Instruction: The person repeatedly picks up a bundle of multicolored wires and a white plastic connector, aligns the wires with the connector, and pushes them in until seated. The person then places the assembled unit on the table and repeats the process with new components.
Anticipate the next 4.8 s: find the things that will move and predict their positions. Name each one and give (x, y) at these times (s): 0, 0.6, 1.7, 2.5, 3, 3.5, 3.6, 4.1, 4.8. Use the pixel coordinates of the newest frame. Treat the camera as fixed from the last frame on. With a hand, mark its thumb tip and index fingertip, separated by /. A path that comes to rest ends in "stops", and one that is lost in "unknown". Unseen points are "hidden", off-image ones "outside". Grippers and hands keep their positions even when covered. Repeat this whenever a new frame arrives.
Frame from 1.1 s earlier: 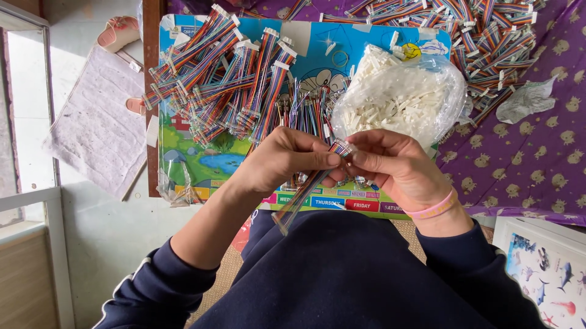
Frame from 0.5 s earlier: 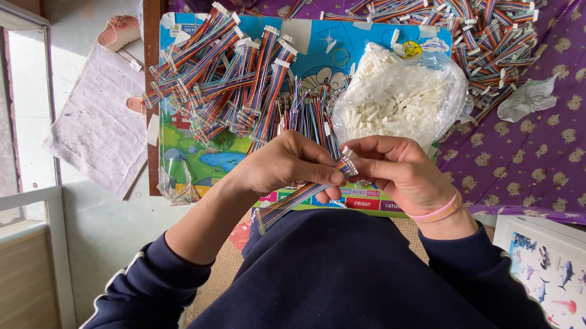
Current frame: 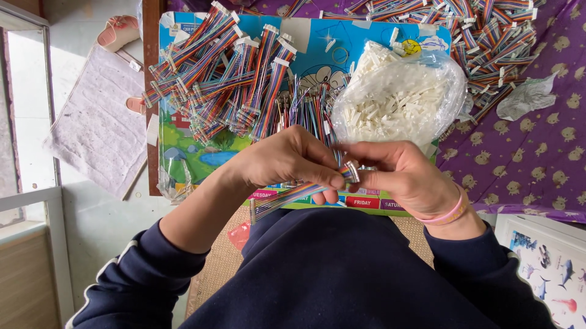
multicolored ribbon wire bundle: (301, 191) (293, 192) (287, 190) (288, 191) (287, 193) (286, 192) (287, 192) (286, 194) (292, 194)
small white plastic connector: (353, 171) (352, 172) (350, 176) (349, 180) (350, 183) (351, 183) (353, 183) (351, 178) (345, 177)
right hand: (347, 179)/(329, 157) (362, 173)/(352, 166) (358, 181)/(350, 174) (356, 183)/(346, 176) (356, 190)/(349, 183) (357, 191)/(350, 183) (359, 192)/(352, 184) (354, 184)/(348, 176) (345, 180)/(342, 174)

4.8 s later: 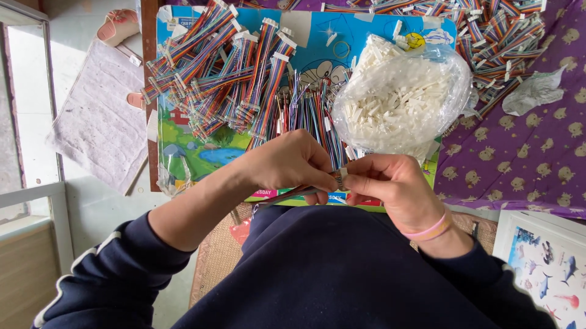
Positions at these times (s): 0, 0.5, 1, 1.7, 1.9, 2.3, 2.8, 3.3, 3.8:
multicolored ribbon wire bundle: (289, 194) (289, 192) (289, 179) (295, 177) (299, 174) (297, 162) (301, 155) (291, 152) (298, 153)
small white plastic connector: (343, 176) (346, 169) (343, 171) (350, 163) (350, 164) (351, 158) stops
left hand: (335, 188)/(335, 191) (338, 176)/(337, 189) (334, 177)/(330, 189) (335, 154)/(329, 170) (335, 160)/(326, 178) (335, 153)/(329, 175) (341, 160)/(327, 155) (339, 156)/(327, 153) (335, 159)/(327, 167)
right hand: (343, 179)/(341, 173) (347, 174)/(345, 167) (337, 174)/(338, 172) (350, 166)/(347, 160) (347, 170)/(346, 161) (351, 162)/(353, 157) stops

